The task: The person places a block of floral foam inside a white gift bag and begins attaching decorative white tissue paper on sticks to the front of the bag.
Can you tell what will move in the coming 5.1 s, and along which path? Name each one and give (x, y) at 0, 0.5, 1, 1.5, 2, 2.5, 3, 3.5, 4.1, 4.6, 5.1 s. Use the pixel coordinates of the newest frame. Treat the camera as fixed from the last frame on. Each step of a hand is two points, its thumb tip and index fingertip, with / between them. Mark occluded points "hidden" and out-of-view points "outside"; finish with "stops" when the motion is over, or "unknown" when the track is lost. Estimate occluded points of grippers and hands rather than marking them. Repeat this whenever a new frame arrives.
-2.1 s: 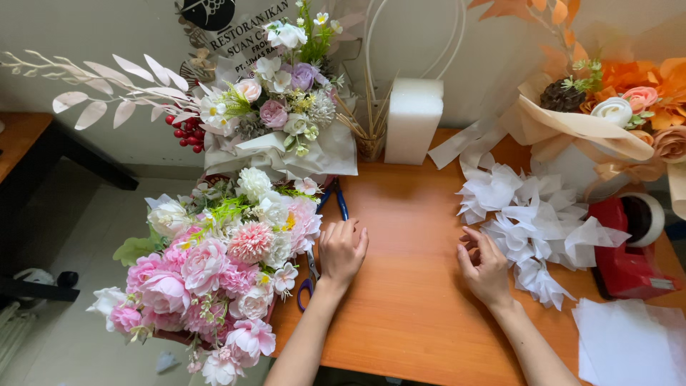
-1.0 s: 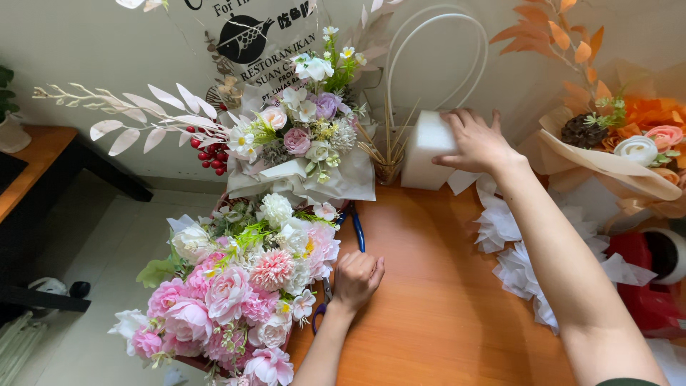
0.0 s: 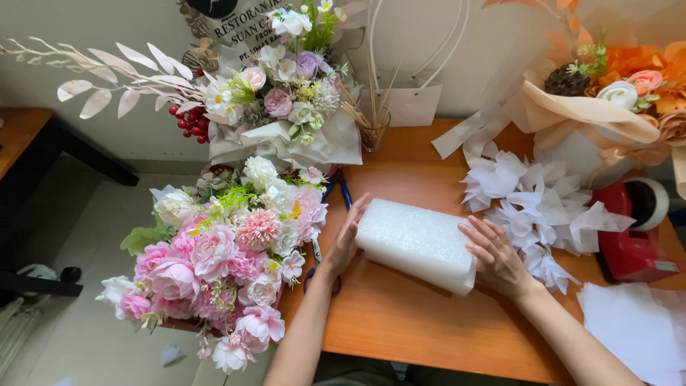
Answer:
white foam block: (418, 238) (425, 242) (427, 232) (430, 218) (437, 200) stops
white foam block: (413, 268) (419, 272) (423, 263) (427, 246) (431, 223) (421, 222) stops
white gift bag with loop handles: (407, 106) (407, 106) (407, 106) (407, 106) (407, 106) (407, 106) (408, 99) (421, 81) (469, 61) (482, 294) (458, 275)
left hand: (351, 222)/(367, 195) (395, 259)/(383, 203) (398, 260)/(383, 197) (386, 240)/(378, 202) (355, 215)/(351, 200) (365, 215)/(369, 210) (367, 215)/(371, 212) (368, 217)/(372, 214) (369, 220)/(374, 216) (416, 258)/(379, 214) (427, 270)/(410, 255)
right hand: (468, 250)/(464, 245) (458, 309)/(468, 242) (454, 279)/(471, 232) (456, 259)/(465, 234) (451, 241)/(457, 219) (474, 72)/(487, 57) (464, 6)/(456, 23) outside outside (611, 161)/(572, 171) (617, 231)/(601, 221)

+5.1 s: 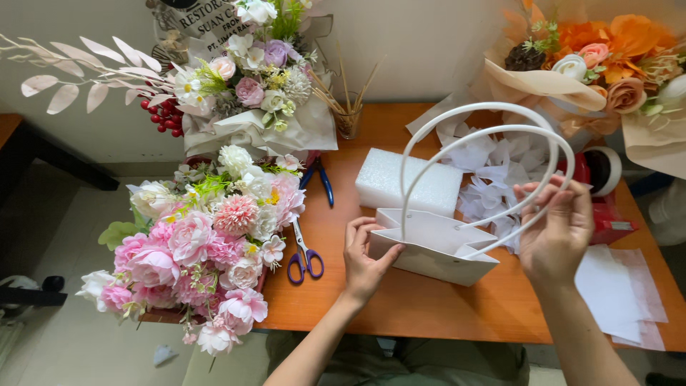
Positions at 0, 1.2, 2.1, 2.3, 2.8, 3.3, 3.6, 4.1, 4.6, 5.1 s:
white gift bag with loop handles: (433, 249) (422, 247) (422, 249) (420, 247) (415, 249) (413, 256) (416, 261) stops
left hand: (402, 245)/(385, 231) (389, 236)/(371, 239) (392, 244)/(366, 245) (398, 239)/(365, 242) (398, 239)/(365, 245) (389, 244)/(362, 246) (383, 248)/(358, 249) (365, 251)/(354, 245) (361, 254)/(355, 238) (356, 251)/(360, 239)
right hand: (566, 190)/(553, 183) (466, 255)/(464, 237) (460, 261)/(457, 257) (457, 259)/(455, 255) (449, 266)/(450, 256) (447, 271)/(452, 258) (445, 276)/(450, 261) (463, 256)/(448, 254) (480, 270)/(474, 265) (491, 274)/(495, 267)

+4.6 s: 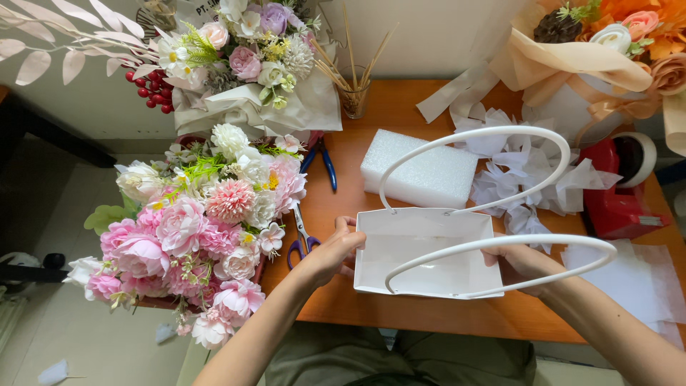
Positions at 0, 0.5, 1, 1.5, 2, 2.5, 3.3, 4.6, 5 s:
white foam block: (419, 165) (419, 165) (419, 165) (419, 165) (414, 163) (461, 128) (635, 187) (427, 252) (421, 253)
left hand: (365, 246)/(359, 227) (359, 243)/(364, 229) (354, 241)/(362, 226) (354, 237)/(342, 201) (375, 313)/(359, 261) (383, 310)/(369, 266) (396, 287)/(394, 283) (390, 300)/(375, 291) (384, 293)/(372, 288)
right hand: (490, 263)/(483, 257) (502, 269)/(507, 262) (493, 264)/(487, 252) (482, 180)/(475, 154) (422, 198)/(416, 136) (465, 169)/(488, 144) (594, 208)/(552, 169) (452, 295)/(432, 242) (447, 292)/(423, 248)

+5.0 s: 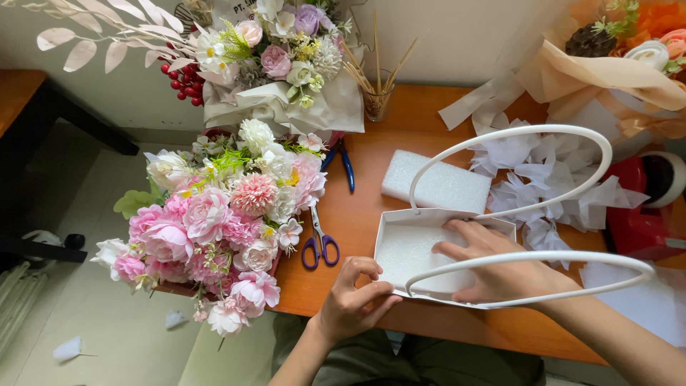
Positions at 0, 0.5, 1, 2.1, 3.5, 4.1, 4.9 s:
white foam block: (437, 258) (432, 264) (424, 263) (424, 263) (424, 263) hidden hidden
white foam block: (436, 184) (436, 184) (436, 184) (542, 168) (477, 260) (431, 263) (427, 233)
white gift bag with loop handles: (445, 259) (436, 255) (430, 258) (429, 260) (423, 267) (432, 262) (427, 233)
left hand: (399, 295)/(388, 289) (393, 287)/(383, 287) (377, 286)/(370, 288) (376, 286)/(371, 287) (370, 278)/(371, 285) (374, 274)/(383, 285) (377, 226)/(362, 193)
right hand: (460, 300)/(439, 253) (456, 289)/(420, 250) (497, 185)/(498, 171) (577, 205)/(543, 169) (504, 230)/(486, 216) (444, 243)/(434, 230) (483, 276)/(461, 245)

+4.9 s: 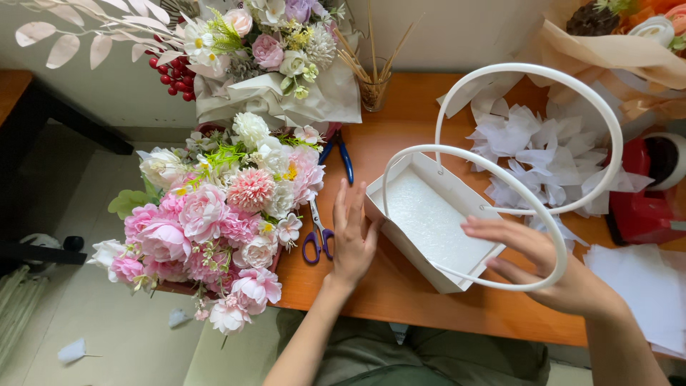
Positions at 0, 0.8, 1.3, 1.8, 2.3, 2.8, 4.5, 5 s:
white foam block: (431, 223) (427, 199) (425, 191) stops
white gift bag with loop handles: (431, 223) (428, 196) (426, 189) stops
white tissue paper on a stick: (560, 229) (560, 229) (568, 225) (575, 222) (572, 218) (655, 272) (509, 252) (493, 240)
left hand: (379, 218)/(363, 185) (403, 276)/(388, 187) (422, 252)/(385, 189) (412, 252)/(373, 201) (405, 265)/(378, 199) (372, 237)/(398, 190) (429, 240)/(416, 215) (431, 240)/(418, 215)
right hand: (489, 265)/(466, 234) (421, 256)/(436, 219) (517, 218)/(514, 202) (568, 230)/(554, 214) (572, 216)/(567, 209) (570, 261)/(571, 253) (481, 259)/(509, 259) (467, 241)/(490, 242)

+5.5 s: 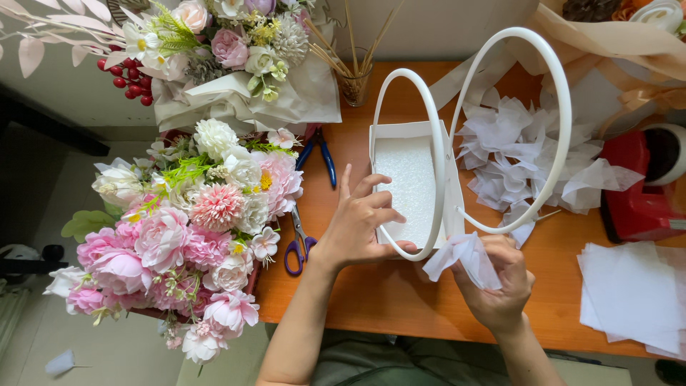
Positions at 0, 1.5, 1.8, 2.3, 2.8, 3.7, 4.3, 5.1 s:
left hand: (416, 251)/(402, 226) (420, 255)/(407, 225) (419, 254)/(407, 225) (418, 256)/(405, 225) (418, 256)/(404, 224) (417, 264)/(405, 223) (402, 300)/(390, 282) (467, 278)/(464, 255)
right hand: (455, 263)/(479, 252) (488, 245)/(465, 240) (464, 246)/(459, 233) (467, 250)/(468, 248) (488, 241)/(475, 253) (461, 249)/(473, 254) (509, 287)/(526, 279) (490, 268)/(489, 281)

